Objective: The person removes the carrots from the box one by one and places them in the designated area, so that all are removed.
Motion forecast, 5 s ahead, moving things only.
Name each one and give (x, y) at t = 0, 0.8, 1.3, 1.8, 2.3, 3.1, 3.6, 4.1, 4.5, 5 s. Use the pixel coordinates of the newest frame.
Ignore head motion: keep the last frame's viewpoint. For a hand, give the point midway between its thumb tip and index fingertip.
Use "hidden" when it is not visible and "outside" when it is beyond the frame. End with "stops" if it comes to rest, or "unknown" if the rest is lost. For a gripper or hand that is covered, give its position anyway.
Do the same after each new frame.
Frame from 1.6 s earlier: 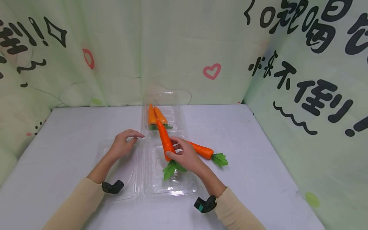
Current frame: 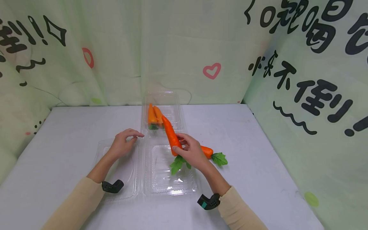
large orange carrot with green leaves: (174, 138) (178, 136) (181, 135) (183, 135) (186, 135) (191, 134) (193, 134) (196, 134) (198, 133) (200, 133)
right hand: (181, 140) (186, 139) (189, 137) (192, 137) (195, 136) (200, 135) (203, 135) (205, 134) (208, 134) (210, 134)

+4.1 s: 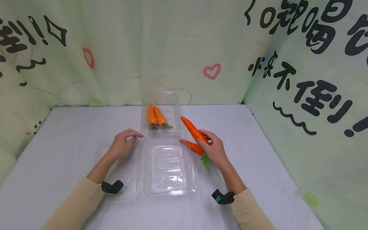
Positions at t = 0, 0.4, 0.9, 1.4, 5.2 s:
left hand: (148, 137) (148, 137) (148, 137) (148, 137) (146, 128)

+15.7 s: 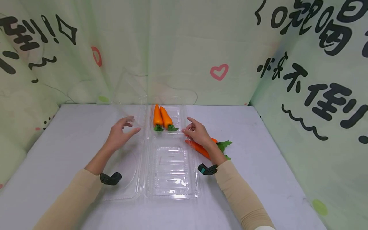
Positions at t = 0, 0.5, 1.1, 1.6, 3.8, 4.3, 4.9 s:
clear plastic clamshell box lid: (131, 101) (129, 103) (126, 106) (124, 110) (126, 120) stops
left hand: (145, 123) (141, 122) (135, 120) (130, 121) (115, 129) (114, 130) (119, 125)

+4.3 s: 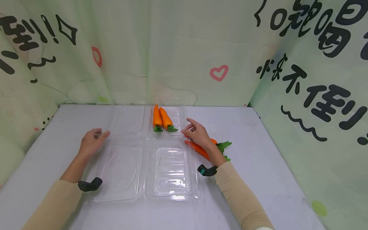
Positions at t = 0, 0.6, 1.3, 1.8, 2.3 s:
left hand: (114, 130) (119, 125) (131, 125) (139, 127) (146, 130)
right hand: (192, 124) (194, 122) (192, 120) (188, 120) (184, 120)

